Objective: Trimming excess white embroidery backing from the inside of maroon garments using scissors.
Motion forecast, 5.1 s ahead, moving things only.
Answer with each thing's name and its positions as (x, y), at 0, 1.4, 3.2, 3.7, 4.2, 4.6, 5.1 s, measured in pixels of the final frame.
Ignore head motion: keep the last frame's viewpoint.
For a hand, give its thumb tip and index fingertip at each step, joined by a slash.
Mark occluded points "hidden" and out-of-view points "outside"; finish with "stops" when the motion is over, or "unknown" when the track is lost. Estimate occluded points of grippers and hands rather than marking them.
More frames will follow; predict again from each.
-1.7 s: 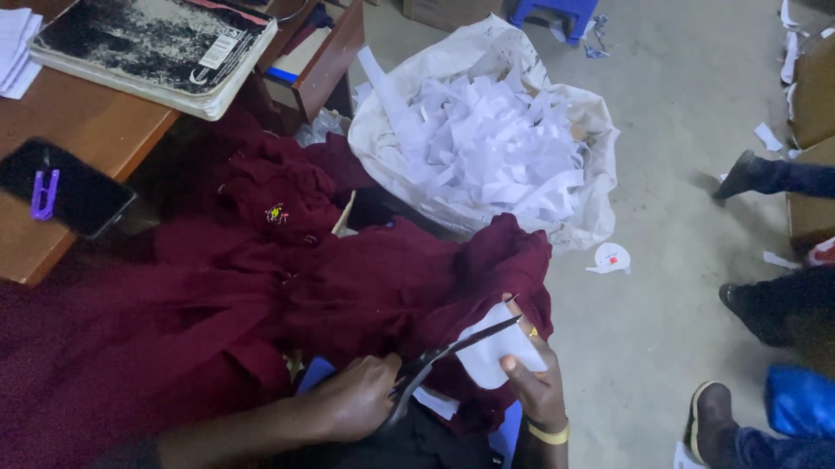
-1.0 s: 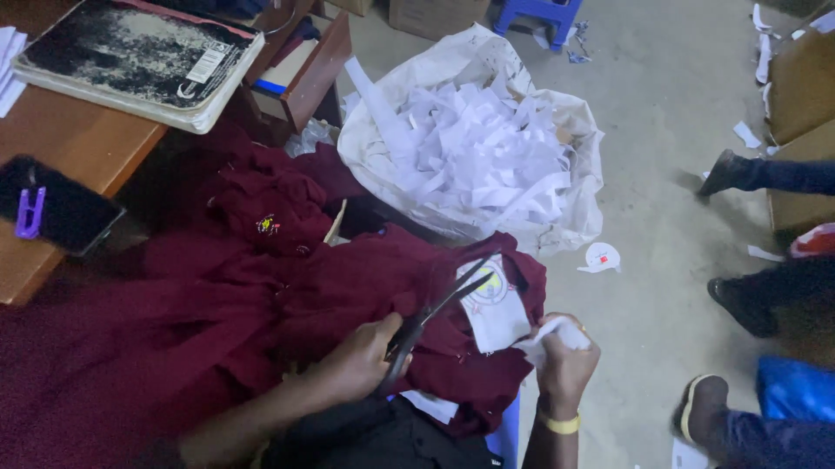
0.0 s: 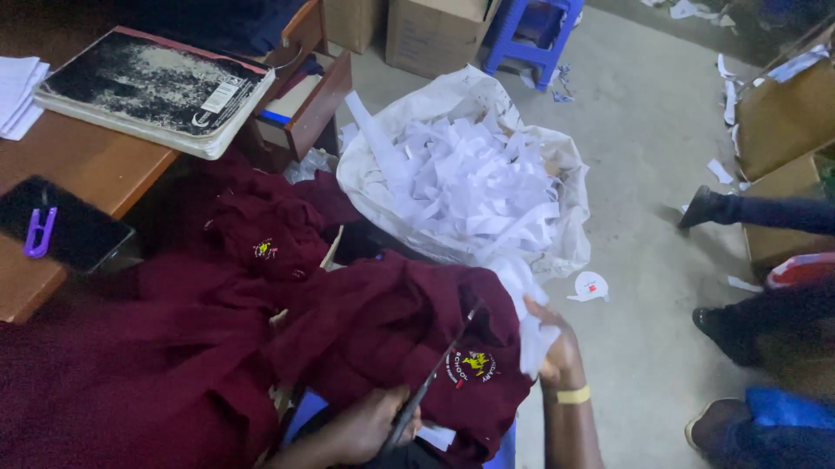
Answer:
large black-handled scissors: (425, 384) (425, 358) hidden (382, 312) (393, 322) (416, 326) (395, 328)
maroon embroidered garment: (385, 313) (371, 309) (165, 396) stops
maroon embroidered garment: (476, 384) (476, 384) (476, 384) (447, 298) (538, 320) (410, 301) (407, 319)
white backing scraps: (532, 332) (446, 368) (501, 242) hidden hidden hidden hidden
left hand: (416, 428)/(413, 423) (413, 408)/(401, 398) (47, 336)/(44, 324) (386, 361)/(378, 351) (418, 378)/(409, 373) (410, 368)/(386, 350) (410, 396)/(427, 359)
right hand: (528, 302)/(509, 291) (442, 373)/(430, 353) (515, 216)/(506, 221) (491, 349)/(493, 343) (596, 355)/(615, 351) (383, 421)/(378, 413) (416, 389)/(422, 393)

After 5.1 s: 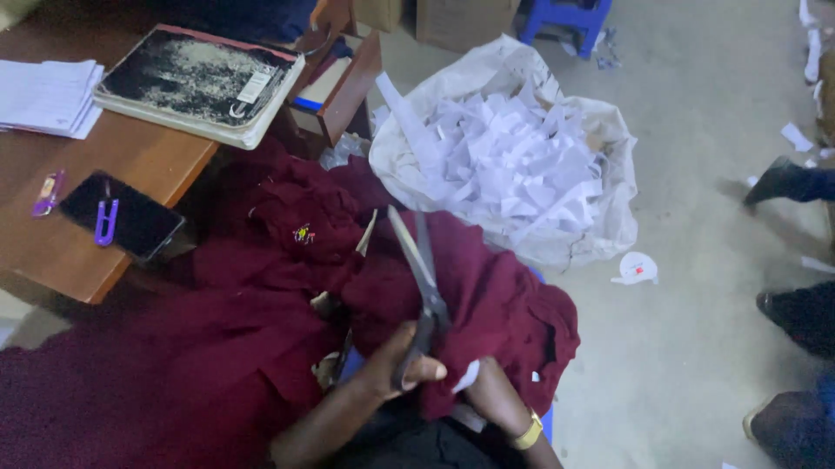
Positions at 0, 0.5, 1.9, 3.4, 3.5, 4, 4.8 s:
large black-handled scissors: (431, 300) (399, 262) (464, 301) (445, 291) (455, 289) (478, 296) (512, 303)
maroon embroidered garment: (437, 287) (460, 290) (447, 279) (436, 264) (435, 261) (436, 260) (442, 265)
left hand: (446, 365)/(463, 330) (423, 333)/(422, 294) (479, 343)/(472, 328) (464, 327)/(452, 311) (461, 326)/(452, 313) (468, 317)/(453, 304) (497, 344)/(484, 322)
right hand: (453, 359)/(460, 364) (474, 410)/(499, 394) (531, 362)/(521, 348) (531, 332)/(535, 319) (527, 338)/(534, 324) (506, 367)/(506, 367) (528, 341)/(522, 333)

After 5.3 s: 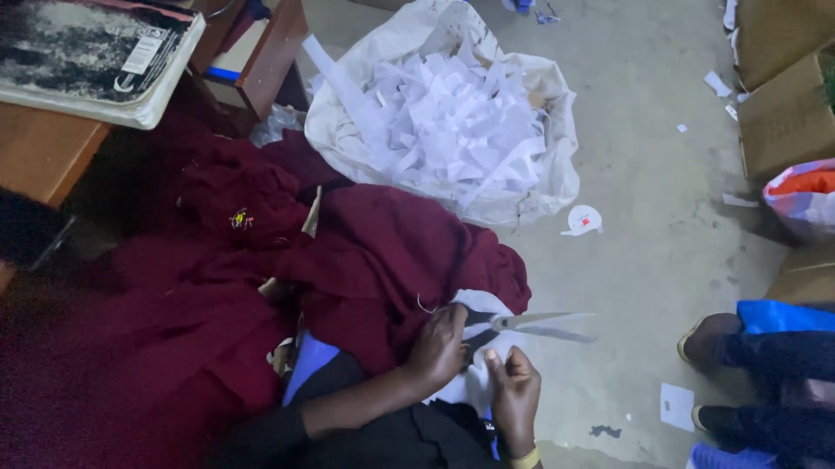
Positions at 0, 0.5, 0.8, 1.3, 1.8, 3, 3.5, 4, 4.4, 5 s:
large black-handled scissors: (498, 323) (450, 269) (468, 244) (389, 272) (380, 269) (388, 338) (401, 322) (352, 246) (440, 259) (395, 285)
maroon embroidered garment: (385, 261) (382, 255) (369, 246) (382, 245) (398, 260) (368, 261) (369, 261) (379, 241) (382, 242) (377, 262)
white backing strips: hidden (490, 320) (480, 275) (502, 161) stops
white backing scraps: hidden hidden hidden hidden hidden hidden hidden (408, 358) (441, 328) (502, 358)
left hand: (461, 344)/(465, 320) (458, 303)/(443, 297) (455, 290)/(442, 280) (383, 307)/(379, 298) (382, 321)/(383, 308) (379, 368)/(366, 372) (396, 380)/(391, 370) (356, 283)/(353, 277) (426, 296)/(419, 285) (410, 333)/(398, 321)
right hand: (492, 348)/(496, 356) (495, 329)/(483, 321) (488, 259)/(487, 265) (506, 159)/(529, 153) (456, 383)/(447, 348) (461, 293)/(452, 294) (425, 317)/(416, 306) (419, 352)/(417, 362) (457, 284)/(429, 316) (487, 333)/(481, 325)

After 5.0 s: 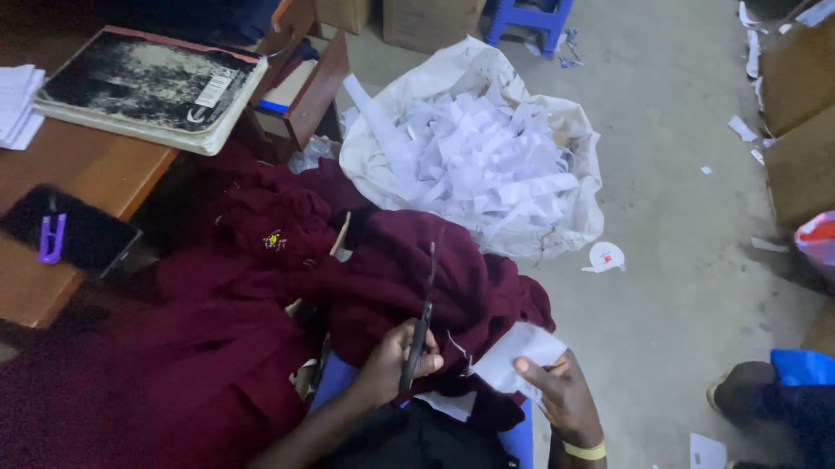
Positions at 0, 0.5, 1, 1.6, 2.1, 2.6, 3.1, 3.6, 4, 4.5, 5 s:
large black-handled scissors: (427, 310) (413, 410) (398, 394) (408, 393) (429, 384) (439, 367) (465, 295) outside outside (377, 258) (450, 309)
maroon embroidered garment: (411, 287) (410, 292) (412, 287) (410, 287) (413, 286) (409, 287) (392, 274) (153, 375) (85, 436) (189, 348) (189, 348)
maroon embroidered garment: (515, 345) (515, 345) (515, 345) (515, 345) (515, 345) (515, 345) (515, 345) (515, 345) (515, 345) (515, 345) (447, 315)
white backing scraps: (532, 388) (532, 393) (516, 398) (509, 404) (497, 409) (486, 399) (531, 355) (564, 305) (524, 290) (529, 198) hidden
left hand: (440, 358)/(428, 346) (376, 431)/(369, 421) (356, 430)/(354, 418) (355, 423)/(351, 425) (390, 415)/(378, 418) (401, 397)/(393, 400) (452, 336)/(436, 317) outside outside (400, 305)/(399, 311) (456, 345)/(447, 340)
right hand: (518, 361)/(511, 354) (528, 383)/(529, 353) (519, 382)/(504, 365) (499, 382)/(497, 382) (488, 391)/(493, 390) (473, 389)/(472, 358) (515, 364)/(519, 356) (553, 316)/(550, 300) (518, 321)/(511, 303) (554, 161)/(538, 179) (490, 345)/(499, 339)

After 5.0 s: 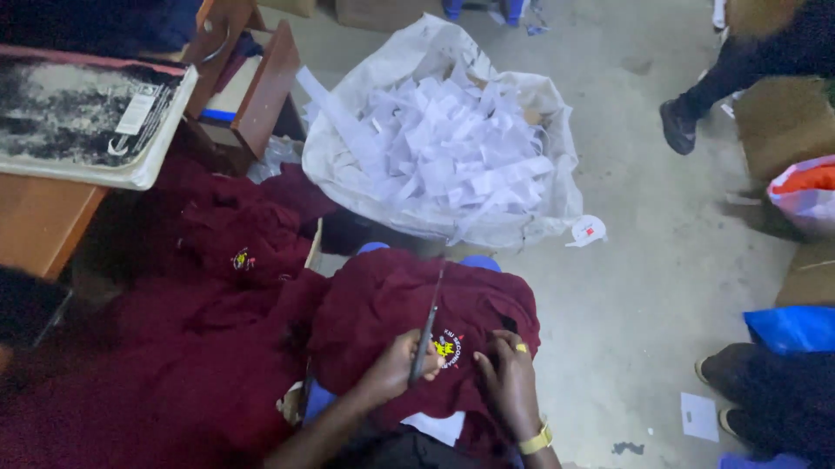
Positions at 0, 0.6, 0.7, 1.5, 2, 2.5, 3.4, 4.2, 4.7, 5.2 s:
large black-handled scissors: (429, 319) (380, 308) (390, 315) (383, 268) (463, 310) (391, 286) (410, 271) (502, 320) (465, 303) (453, 277)
maroon embroidered garment: (424, 332) (424, 332) (422, 330) (433, 343) (406, 328) (396, 321) (396, 319) (426, 298) (432, 317) (403, 281)
white backing strips: hidden hidden hidden hidden hidden hidden hidden (504, 357) (591, 375) (469, 300)
left hand: (439, 356)/(429, 352) (419, 369)/(403, 344) (427, 386)/(414, 356) (399, 316)/(384, 303) (482, 357)/(481, 351) (426, 329)/(410, 314) (375, 289)/(372, 287) (483, 346)/(471, 334) (471, 337)/(467, 325) (459, 315)/(437, 310)
right hand: (474, 351)/(483, 342) (448, 355)/(446, 363) (451, 372)/(455, 382) (462, 359)/(469, 367) (487, 290)/(487, 294) (506, 289)/(470, 287) (489, 350)/(490, 343) (494, 357)/(493, 358) (584, 377)/(576, 362) (475, 275)/(468, 268)

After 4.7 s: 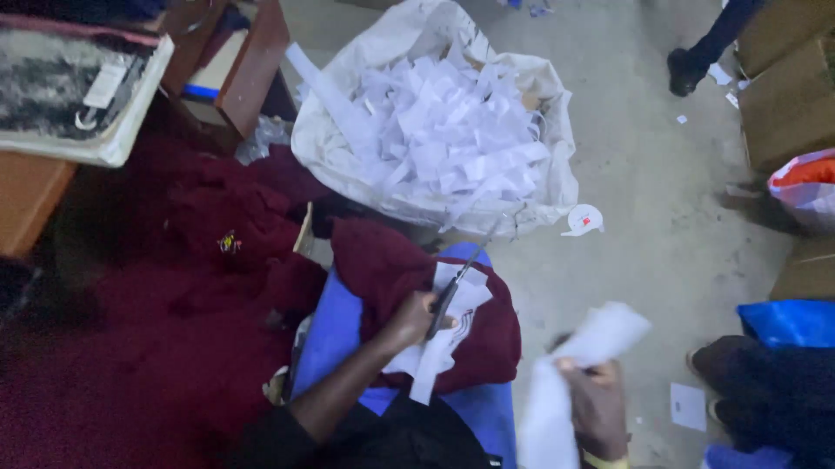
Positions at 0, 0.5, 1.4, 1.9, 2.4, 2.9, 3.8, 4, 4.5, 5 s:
large black-handled scissors: (453, 287) (440, 260) (388, 297) (382, 362) (368, 380) (369, 387) (343, 284) (385, 217) (373, 240) (378, 286)
maroon embroidered garment: (417, 300) (388, 262) (404, 283) (402, 308) (399, 305) (390, 299) (422, 317) (422, 317) (434, 290) (407, 275)
white backing strips: (574, 365) (455, 284) hidden hidden hidden hidden hidden hidden hidden hidden
white backing scraps: hidden hidden hidden hidden hidden hidden (389, 355) (399, 402) (448, 367) (457, 358)
left hand: (457, 322)/(453, 309) (444, 299)/(421, 293) (398, 357)/(390, 349) (382, 407)/(374, 408) (342, 426)/(339, 413) (355, 433)/(350, 423) (355, 321)/(354, 325) (385, 257)/(370, 235) (394, 295)/(386, 262) (406, 339)/(407, 334)
right hand: (567, 366)/(560, 351) (463, 259)/(457, 251) (454, 348)/(439, 326) (472, 305)/(477, 320) (460, 313)/(450, 335) (449, 316)/(431, 334) (397, 374)/(390, 347) (402, 379)/(408, 384) (432, 340)/(421, 325) (452, 325)/(466, 325)

